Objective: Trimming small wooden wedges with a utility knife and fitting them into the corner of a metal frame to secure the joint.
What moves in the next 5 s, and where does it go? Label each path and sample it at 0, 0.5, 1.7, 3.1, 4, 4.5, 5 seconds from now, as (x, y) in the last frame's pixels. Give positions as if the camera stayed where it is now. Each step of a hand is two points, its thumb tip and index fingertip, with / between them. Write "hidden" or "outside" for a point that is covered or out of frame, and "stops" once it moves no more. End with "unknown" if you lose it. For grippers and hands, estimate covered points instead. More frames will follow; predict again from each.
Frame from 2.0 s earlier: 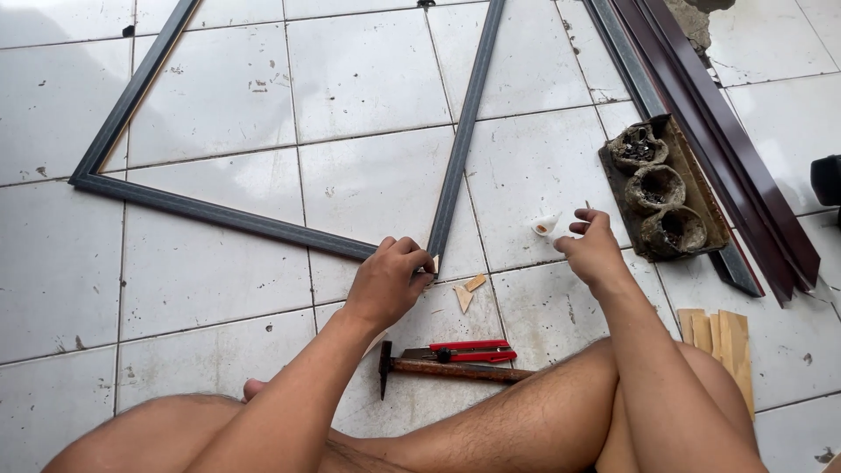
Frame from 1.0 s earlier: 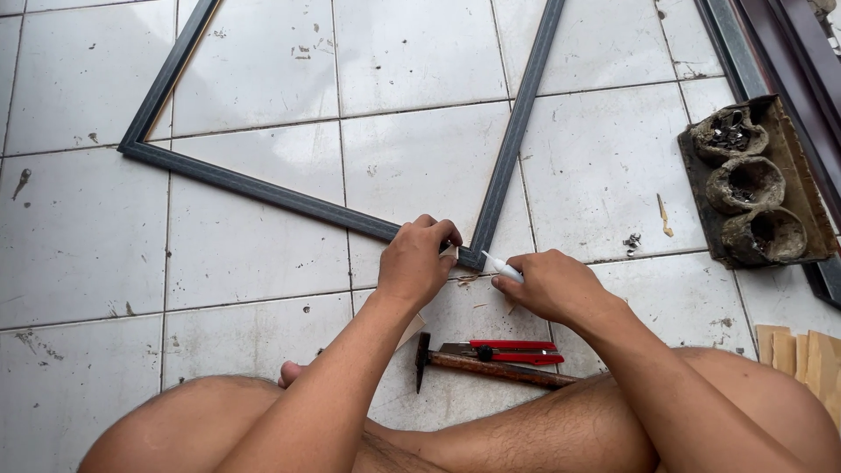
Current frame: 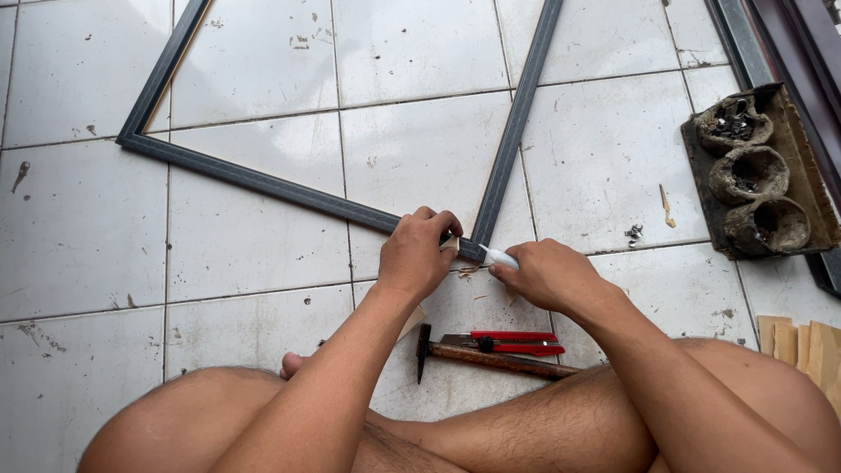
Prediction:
small white glue bottle: (502, 259) (504, 263) (490, 262) (487, 265) (498, 258) (500, 262) (567, 189)
right hand: (500, 274)/(511, 276) (504, 277)/(515, 280) (489, 276)/(505, 282) (486, 276)/(500, 280) (499, 271)/(513, 279) (500, 275)/(514, 283) (558, 199)/(555, 186)

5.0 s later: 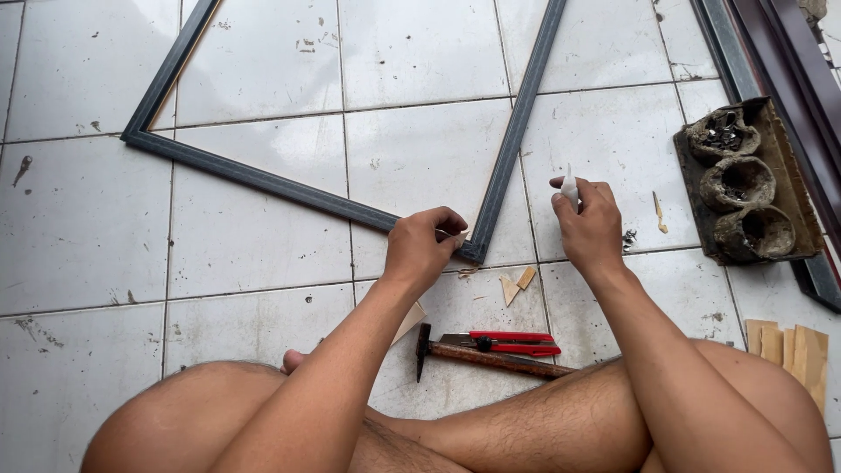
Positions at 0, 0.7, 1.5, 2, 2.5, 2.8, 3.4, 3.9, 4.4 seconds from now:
small triangular wooden wedge: (463, 235) (479, 240) (477, 247) stops
left hand: (453, 246)/(463, 229) (465, 246)/(471, 228) (453, 250)/(457, 245) (456, 251)/(457, 246) (453, 251)/(460, 241) (445, 267)/(457, 260) (448, 272)/(461, 257) (434, 285)/(463, 253) (434, 288)/(462, 256)
right hand: (559, 200)/(556, 188) (485, 245)/(491, 228) (480, 255)/(483, 235) (481, 256)/(484, 234) (500, 248)/(499, 239) (496, 260)/(487, 250) (500, 269)/(488, 252) (498, 277)/(487, 251) (492, 300)/(484, 259)

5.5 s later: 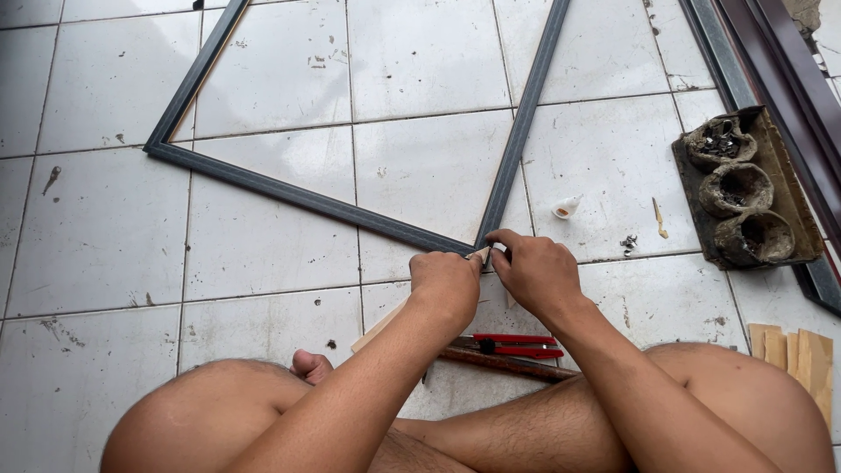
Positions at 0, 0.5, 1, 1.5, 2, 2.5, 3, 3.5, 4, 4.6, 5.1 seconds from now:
dark grey rectangular frame: (315, 204) (315, 204) (315, 204) (315, 204) (320, 205) (332, 202) (373, 213) (504, 205) (577, 161) (548, 117) (543, 118)
small triangular wooden wedge: (482, 254) (483, 253) (482, 252) (482, 250) outside stops
small triangular wooden wedge: hidden (516, 294) (516, 294) (516, 294) (516, 294) (516, 294) (516, 294) (516, 294) (516, 294) (516, 294) (483, 283)
left hand: (443, 292)/(468, 260) (448, 291)/(470, 259) (449, 287)/(470, 256) (456, 290)/(479, 256) (449, 261)/(464, 237) (453, 232)/(436, 209) (398, 224)/(354, 223) (477, 196)/(462, 176) (462, 273)/(434, 272) (470, 253)/(465, 215) (459, 255)/(462, 237)
right hand: (501, 251)/(496, 241) (504, 253)/(501, 246) (495, 244)/(498, 241) (518, 237)/(510, 253) (508, 222)/(509, 266) (466, 256)/(462, 277) (534, 194)/(521, 212) (482, 226)/(466, 217) (556, 184)/(560, 175) (499, 222)/(495, 214) (504, 298)/(509, 286)

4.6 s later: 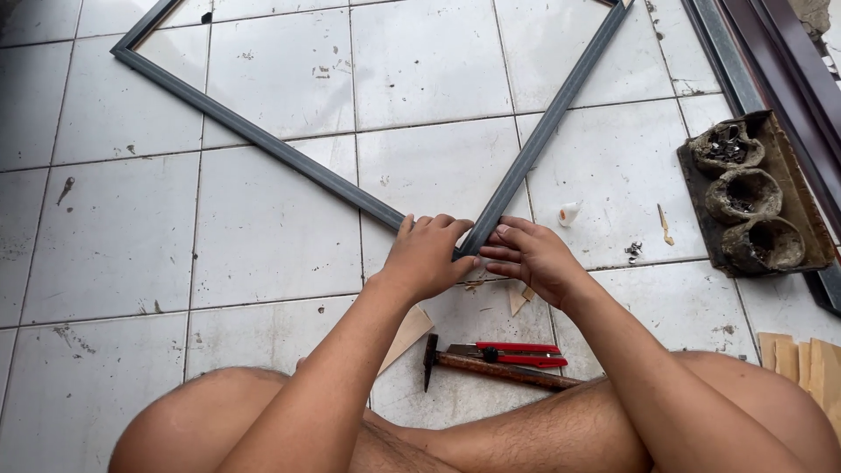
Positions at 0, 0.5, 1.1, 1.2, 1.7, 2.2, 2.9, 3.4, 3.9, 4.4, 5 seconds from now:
small triangular wooden wedge: (516, 301) (485, 289) (450, 275) (451, 277) (454, 291) stops
red utility knife: (514, 353) (514, 353) (496, 358) (493, 359) (495, 308) (481, 310) (495, 318) (492, 319) (489, 319) (485, 315) (480, 314)
left hand: (473, 260)/(468, 222) (462, 262)/(465, 244) (442, 281)/(445, 277) (442, 281)/(447, 275) (442, 290)/(443, 287) (440, 293)/(443, 287) (455, 293)/(452, 296) (443, 282)/(452, 291) (441, 282)/(447, 292) (441, 278)/(448, 290) (445, 291)/(447, 299)
right hand: (502, 229)/(499, 221) (508, 305)/(513, 293) (516, 368)/(506, 340) (517, 365)/(507, 341) (507, 330)/(512, 308) (480, 322)/(502, 327) (485, 325)/(501, 329) (488, 321)/(509, 332) (485, 323)/(508, 332) (479, 321)/(503, 331) (473, 317)/(497, 329)

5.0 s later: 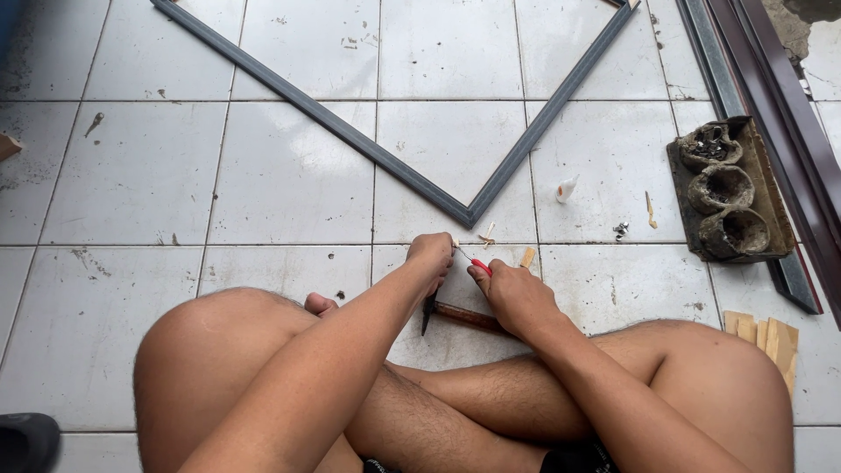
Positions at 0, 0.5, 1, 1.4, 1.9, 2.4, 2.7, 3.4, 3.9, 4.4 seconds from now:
small triangular wooden wedge: (455, 244) (457, 248) (492, 251) (486, 239) (480, 246) (481, 235) (460, 247) hidden hidden hidden
red utility knife: (480, 265) (483, 258) (530, 233) (534, 234) (515, 235) (521, 237) (488, 239) (478, 266) (476, 267) (471, 263)
left hand: (448, 249)/(450, 253) (449, 247)/(456, 257) (490, 250)/(490, 265) (499, 252)/(479, 249) (490, 276)/(477, 262) (482, 243)/(484, 251) (454, 244)/(460, 253) (440, 243)/(451, 252) stops
right hand: (474, 266)/(493, 286) (481, 262)/(499, 285) (504, 249)/(509, 254) (509, 240)/(516, 245) (485, 250)/(491, 246) (493, 248)/(496, 246) (492, 239)/(490, 261) (476, 266)/(488, 289) (473, 265)/(482, 292) (467, 261)/(479, 288)

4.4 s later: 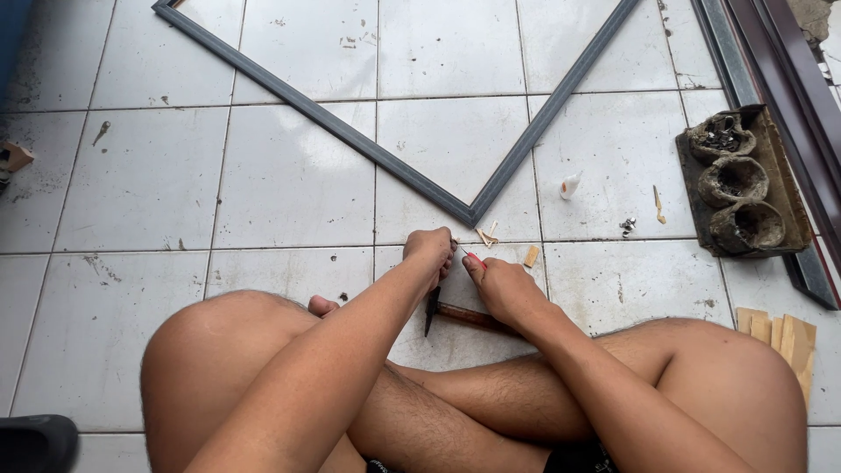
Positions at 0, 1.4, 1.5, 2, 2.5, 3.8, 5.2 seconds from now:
small white glue bottle: (569, 187) (569, 187) (569, 187) (569, 187) (569, 187) (569, 187) (516, 232)
small triangular wooden wedge: hidden (497, 226) (483, 200) (490, 217) (496, 223) (493, 221) (479, 211)
red utility knife: (473, 259) (529, 303) stops
left hand: (442, 241)/(451, 251) (499, 226)/(486, 224) (481, 204)/(478, 197) (475, 224)/(479, 210) (482, 226)/(482, 219) (480, 219)/(480, 212) (471, 214)/(468, 208)
right hand: (468, 257)/(481, 284) (501, 224)/(498, 210) (507, 215)/(506, 206) (503, 217)/(498, 207) (507, 219)/(499, 213) (606, 182)/(612, 177) (507, 241)/(517, 246)

